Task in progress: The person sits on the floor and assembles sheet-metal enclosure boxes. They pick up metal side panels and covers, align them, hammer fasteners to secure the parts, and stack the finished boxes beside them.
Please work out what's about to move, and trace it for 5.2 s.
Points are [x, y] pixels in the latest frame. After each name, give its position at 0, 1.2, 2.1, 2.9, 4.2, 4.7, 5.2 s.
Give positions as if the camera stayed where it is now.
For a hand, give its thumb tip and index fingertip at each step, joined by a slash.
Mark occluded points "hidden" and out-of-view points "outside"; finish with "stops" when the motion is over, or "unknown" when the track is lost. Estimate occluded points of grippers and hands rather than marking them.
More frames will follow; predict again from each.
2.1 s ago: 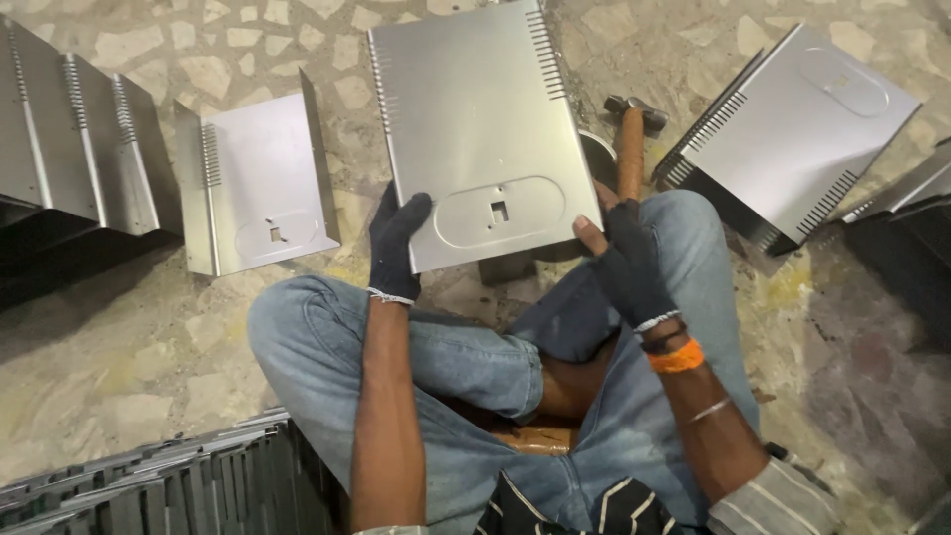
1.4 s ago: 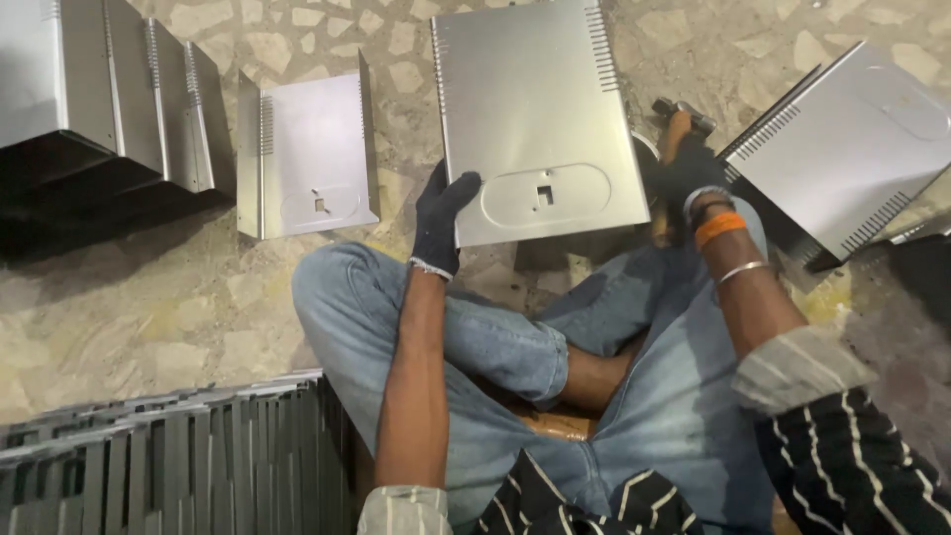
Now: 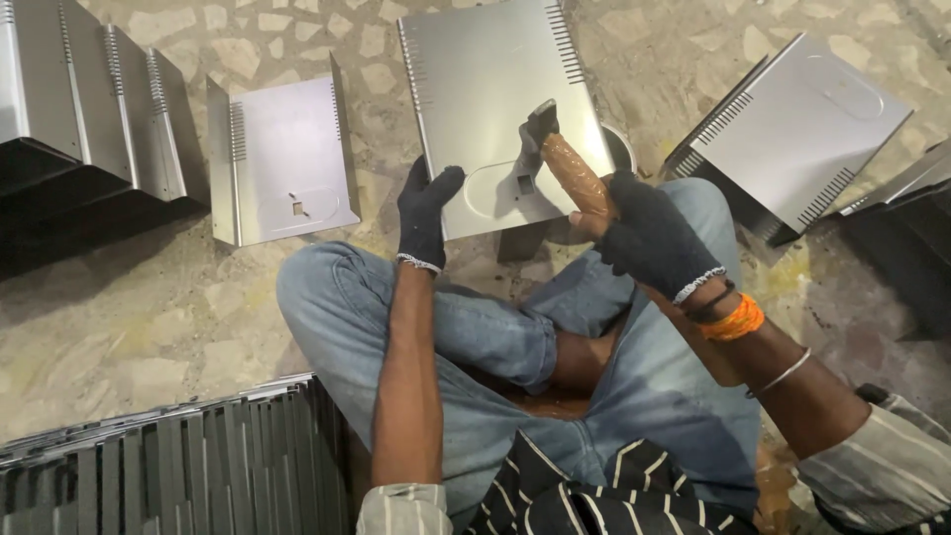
vented sheet-metal cover: [502, 116] [507, 117] [502, 111] [469, 107] [267, 130] [280, 158] [287, 158]
wooden-handled hammer: [591, 196] [756, 124] [684, 110] [626, 97] [586, 126] stops
left hand: [456, 173]/[448, 151] [460, 171]/[453, 154] [459, 168]/[449, 147] [417, 181]/[423, 155] [227, 197]/[210, 175] [355, 172]/[340, 163] [513, 180]/[473, 140]
right hand: [573, 222]/[596, 208] [615, 221]/[637, 197] [644, 137]/[676, 133] [603, 101]/[615, 82] [348, 144]/[356, 148] [370, 182]/[366, 152] [553, 175]/[555, 167]

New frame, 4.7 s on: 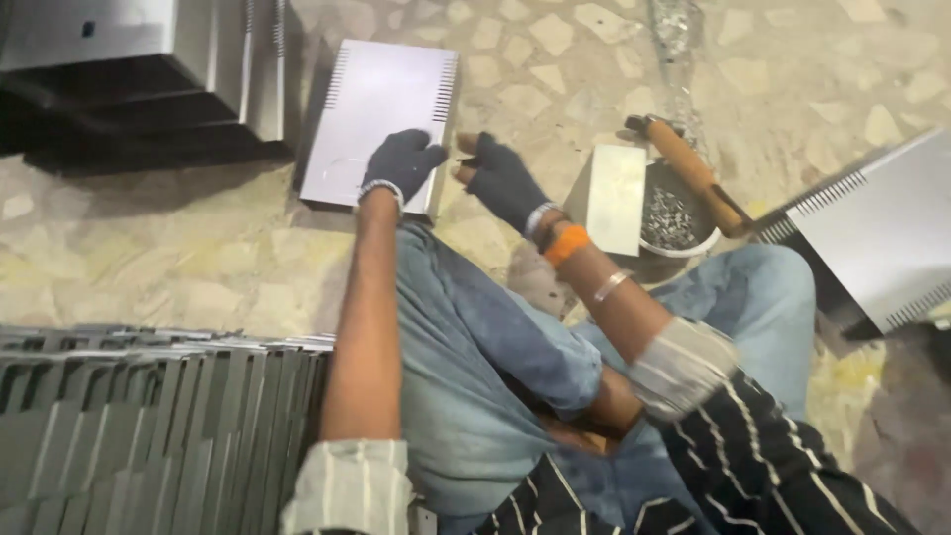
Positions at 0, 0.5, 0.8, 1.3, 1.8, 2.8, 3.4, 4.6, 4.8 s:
vented sheet-metal cover: [889, 230] [889, 230] [889, 230] [889, 230] [889, 230] [889, 230] [889, 230] [889, 230] [912, 214]
small metal fastener: hidden hidden hidden hidden hidden hidden [642, 224] [667, 197] [671, 193]
left hand: [444, 156]/[430, 144] [603, 203]/[572, 153] [561, 213]/[557, 188] [562, 203]/[556, 187] [564, 204]/[561, 187] [561, 207]/[557, 193] [562, 209]/[557, 194] [655, 171]/[663, 154] [813, 242]/[825, 226]
right hand: [461, 169]/[464, 140] [635, 208]/[638, 201] [633, 217]/[636, 213] [636, 214]/[638, 211] [611, 215]/[617, 213] [599, 235]/[596, 211] [639, 218]/[645, 213] [867, 253]/[874, 236] [849, 278]/[871, 249]

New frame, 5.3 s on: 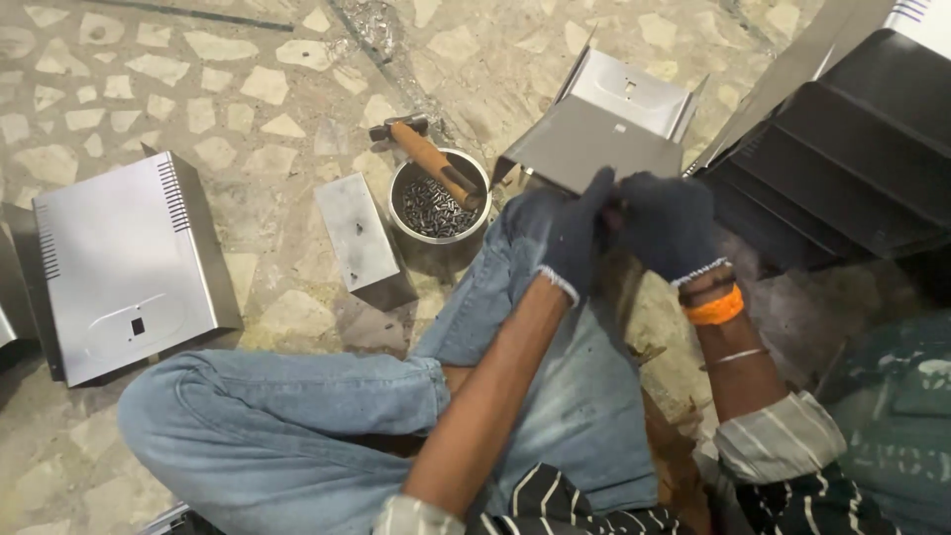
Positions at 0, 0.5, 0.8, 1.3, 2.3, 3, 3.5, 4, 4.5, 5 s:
vented sheet-metal cover: [597, 149] [599, 108] [533, 93] [325, 126] [278, 196] [304, 201] [306, 205] [304, 203] stops
left hand: [607, 183]/[613, 189] [550, 180]/[553, 167] [413, 91]/[396, 74] [305, 192]/[316, 154] [258, 260]/[256, 221] [288, 266]/[276, 226] stops
right hand: [608, 202]/[614, 196] [718, 101]/[784, 36] [694, 56]/[693, 41] [448, 208]/[447, 181] [424, 248]/[436, 189] [434, 256]/[441, 204] [436, 259]/[449, 207] [436, 254]/[447, 202] [438, 246]/[452, 200] [435, 238]/[446, 191]

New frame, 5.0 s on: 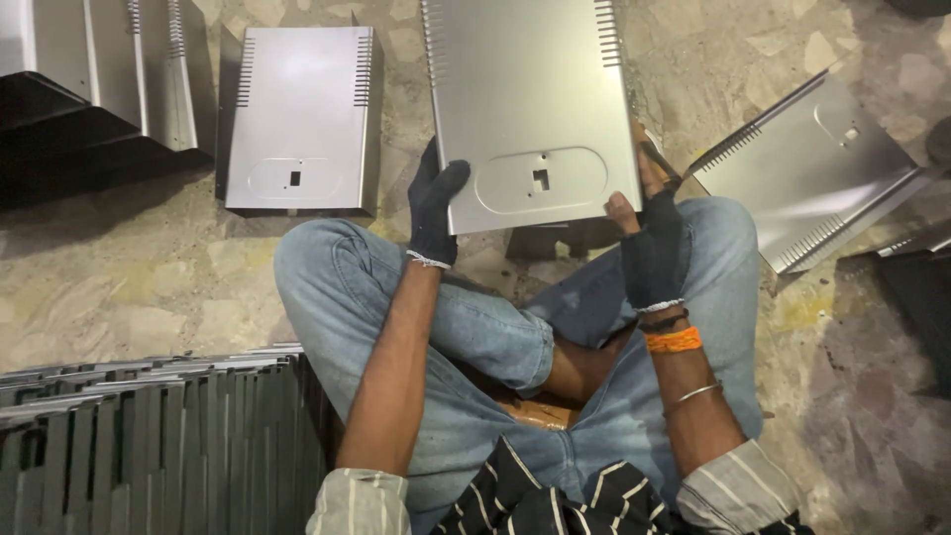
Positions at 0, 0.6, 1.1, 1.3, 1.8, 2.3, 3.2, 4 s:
wooden-handled hammer: [652, 152] [652, 152] [652, 152] [652, 152] [652, 152] [652, 152] [758, 204] [627, 216]
left hand: [459, 169]/[451, 130] [462, 172]/[456, 133] [464, 169]/[458, 135] [465, 168]/[458, 133] [464, 168]/[459, 135] [467, 167]/[460, 135] [477, 162]/[469, 125] [478, 162]/[468, 130]
right hand: [614, 197]/[642, 154] [616, 206]/[640, 164] [617, 204]/[642, 161] [619, 203]/[645, 160] [619, 201]/[646, 160] [684, 161]/[694, 150] [704, 216]/[725, 202] [602, 234]/[632, 193]

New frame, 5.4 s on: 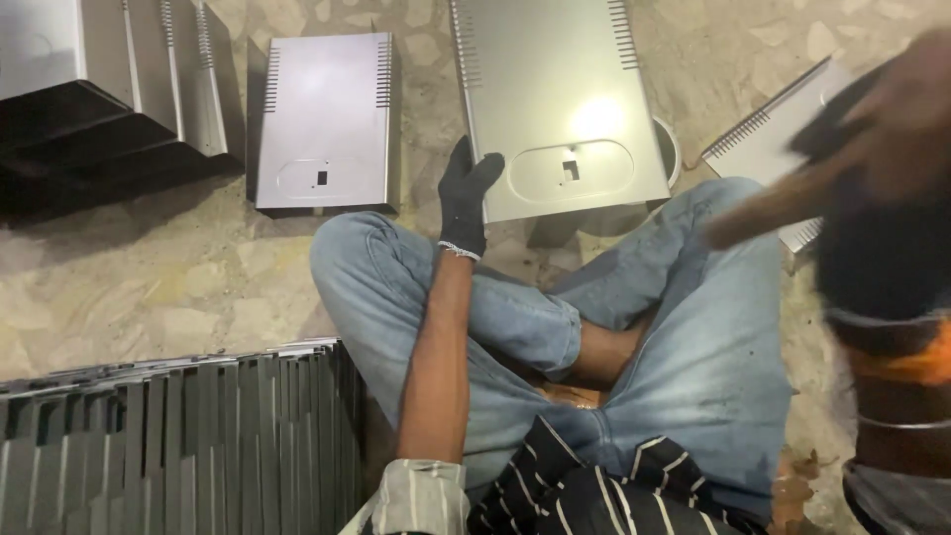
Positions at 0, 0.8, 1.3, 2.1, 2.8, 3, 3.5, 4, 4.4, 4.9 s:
vented sheet-metal cover: [557, 95] [557, 99] [558, 96] [545, 98] [544, 96] [546, 98] [544, 103] [471, 97] [346, 122] [329, 83]
wooden-handled hammer: [877, 156] [650, 230] [748, 140] [645, 187] [640, 94] [643, 99] [646, 121] stops
left hand: [495, 159]/[484, 130] [497, 158]/[485, 129] [495, 160]/[487, 130] [493, 159]/[482, 130] [481, 161]/[476, 132] [479, 164]/[473, 136] [475, 164]/[470, 134] [457, 179]/[437, 153] [448, 178]/[416, 151] [379, 186]/[370, 165]
right hand: [666, 210]/[701, 175] [646, 245]/[670, 231] [681, 195]/[699, 176] [633, 217]/[653, 212] [638, 119]/[647, 85] [639, 125]/[646, 89] [616, 160]/[615, 148] [531, 164]/[566, 72] [389, 238]/[371, 167] [340, 138]/[300, 111]

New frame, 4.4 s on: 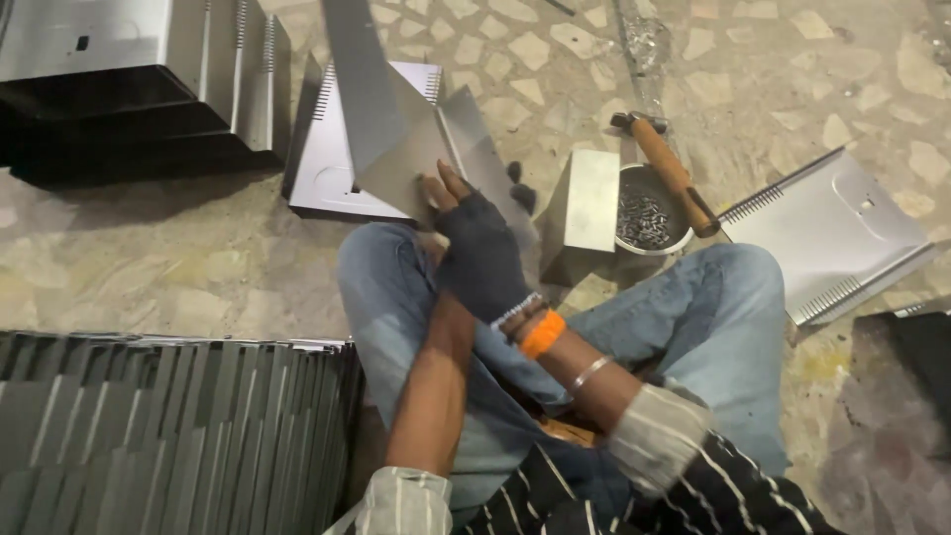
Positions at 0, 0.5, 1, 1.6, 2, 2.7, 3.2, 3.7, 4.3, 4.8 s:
vented sheet-metal cover: [416, 134] [405, 98] [372, 138] stops
left hand: [491, 199]/[467, 170] [423, 197]/[418, 178] [408, 213]/[413, 193] [496, 197]/[451, 184] [549, 231]/[561, 197] [548, 233]/[551, 198] [547, 228]/[549, 194] stops
right hand: [434, 242]/[434, 176] [405, 147]/[377, 118] [327, 213]/[326, 208] [638, 195]/[643, 196] [619, 234]/[633, 222] [635, 203]/[632, 201] [594, 239]/[594, 233] [629, 223]/[632, 224] [619, 209]/[619, 201] [617, 208]/[618, 186]

